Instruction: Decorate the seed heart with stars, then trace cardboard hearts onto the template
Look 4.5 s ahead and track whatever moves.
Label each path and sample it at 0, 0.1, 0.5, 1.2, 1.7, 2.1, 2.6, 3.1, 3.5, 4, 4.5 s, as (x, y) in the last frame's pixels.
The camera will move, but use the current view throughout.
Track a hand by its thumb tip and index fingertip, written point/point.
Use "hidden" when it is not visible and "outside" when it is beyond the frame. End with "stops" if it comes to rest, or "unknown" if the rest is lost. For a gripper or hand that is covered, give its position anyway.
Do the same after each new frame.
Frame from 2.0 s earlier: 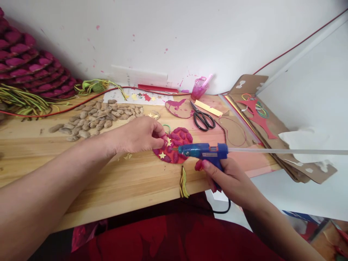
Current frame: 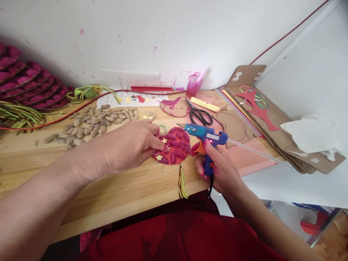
blue hot glue gun: (209, 137) (210, 137) (212, 137) (210, 138) (211, 138) (212, 140) (213, 139) (212, 140) (213, 140) (219, 142) (225, 143)
pink seed heart with gold stars and green loop: (173, 146) (173, 146) (173, 146) (173, 146) (173, 146) (173, 146) (170, 145) (171, 144) (176, 137) (175, 130) (91, 95)
small gold star: (164, 141) (164, 141) (164, 141) (164, 141) (164, 141) (164, 141) (164, 141) (165, 139) (175, 129) (170, 121) (68, 71)
left hand: (161, 148)/(159, 155) (158, 149)/(158, 158) (155, 151)/(165, 153) (156, 157)/(164, 157) (156, 158)/(165, 159) (145, 134)/(150, 130) (154, 151)/(145, 138) (155, 158)/(150, 138) (167, 155)/(158, 115) (163, 137)/(158, 121) (68, 94)/(59, 78)
right hand: (205, 138)/(199, 151) (205, 138)/(199, 151) (205, 141)/(201, 155) (203, 142)/(200, 164) (203, 142)/(199, 158) (205, 143)/(196, 152) (206, 143)/(199, 147) (202, 143)/(200, 145) (199, 146)/(203, 141) (205, 145)/(204, 140) (216, 148)/(205, 146)

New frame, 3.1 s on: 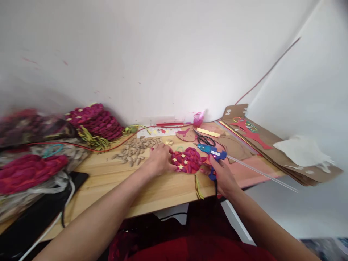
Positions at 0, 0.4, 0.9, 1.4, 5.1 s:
blue hot glue gun: (214, 153) (214, 153) (218, 154) stops
pink seed heart with gold stars and green loop: (186, 160) (189, 155) (188, 150) (147, 130) (85, 109)
pink seed heart with blue loop: (32, 172) (32, 172) (32, 172) (32, 172) (36, 159)
small gold star: (183, 155) (189, 148) (186, 143) (144, 122) hidden
left hand: (178, 168)/(173, 155) (186, 164)/(178, 140) (182, 153)/(178, 144) (142, 131)/(136, 124) (19, 143)/(25, 139)
right hand: (208, 155)/(207, 158) (206, 156)/(209, 155) (210, 156)/(209, 155) (216, 156)/(211, 159) (210, 157)/(209, 161)

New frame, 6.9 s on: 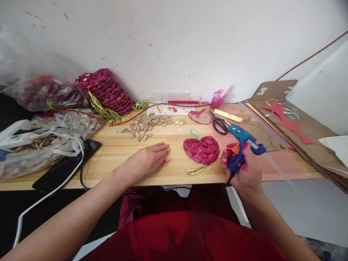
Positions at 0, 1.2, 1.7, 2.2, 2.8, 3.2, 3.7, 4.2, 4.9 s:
blue hot glue gun: (246, 140) (243, 141) (240, 141) (238, 141) stops
left hand: (166, 158)/(171, 152) (150, 151)/(158, 150) outside outside (133, 146)/(135, 150) (141, 148)/(145, 152) (146, 152)/(152, 154) (144, 151)/(148, 154) (145, 151)/(148, 156)
right hand: (249, 142)/(231, 146) (236, 142)/(229, 146) unknown

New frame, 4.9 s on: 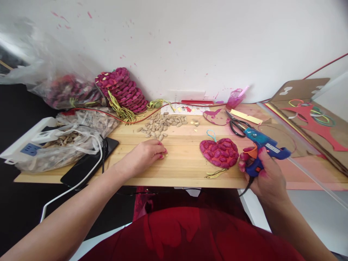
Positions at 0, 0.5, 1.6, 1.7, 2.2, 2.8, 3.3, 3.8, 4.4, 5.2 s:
right hand: (261, 147)/(247, 150) (260, 147)/(247, 150) (257, 147)/(250, 151) (259, 147)/(249, 150) (261, 147)/(248, 151) (257, 148)/(246, 152) (255, 151)/(245, 156) (256, 151)/(241, 154) (256, 147)/(243, 153) (256, 147)/(244, 153)

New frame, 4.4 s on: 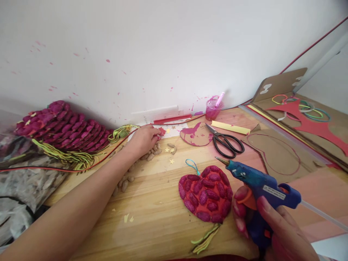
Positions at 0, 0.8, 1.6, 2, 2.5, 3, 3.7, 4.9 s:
blue hot glue gun: (264, 187) (264, 187) (263, 187) (263, 186) (250, 180) (220, 183) (217, 179) (237, 174)
small red star: hidden hidden hidden (160, 135) (187, 188) hidden hidden hidden
left hand: (157, 136)/(162, 135) (156, 136)/(158, 136) (157, 136)/(158, 136) (169, 136)/(161, 135) (197, 199)/(185, 181) (197, 223)/(189, 208) (189, 209)/(188, 202) (174, 195)/(173, 195)
right hand: (251, 194)/(236, 196) (251, 194)/(237, 196) (252, 194)/(239, 198) (255, 195)/(241, 200) (227, 196)/(225, 191) (195, 213)/(195, 196) (193, 205)/(195, 191) (216, 189)/(221, 191)

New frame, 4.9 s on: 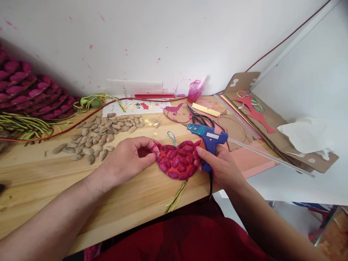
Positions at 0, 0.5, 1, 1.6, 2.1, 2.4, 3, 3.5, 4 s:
blue hot glue gun: (210, 136) (208, 138) (194, 141) (190, 144) (190, 144) (189, 144) (190, 144) (190, 144) (200, 137)
small red star: hidden (161, 172) (159, 178) (159, 178) (159, 178) (159, 178) (159, 178) (159, 178) (159, 171)
left hand: (158, 156)/(157, 158) (155, 170)/(154, 170) unknown
right hand: (195, 147)/(197, 152) (200, 149)/(204, 160) (187, 152)/(200, 168) (183, 153)/(178, 156) (183, 153)/(179, 156) (183, 153)/(180, 156) (182, 152)/(180, 157) (182, 154)/(180, 158) (191, 145)/(196, 164)

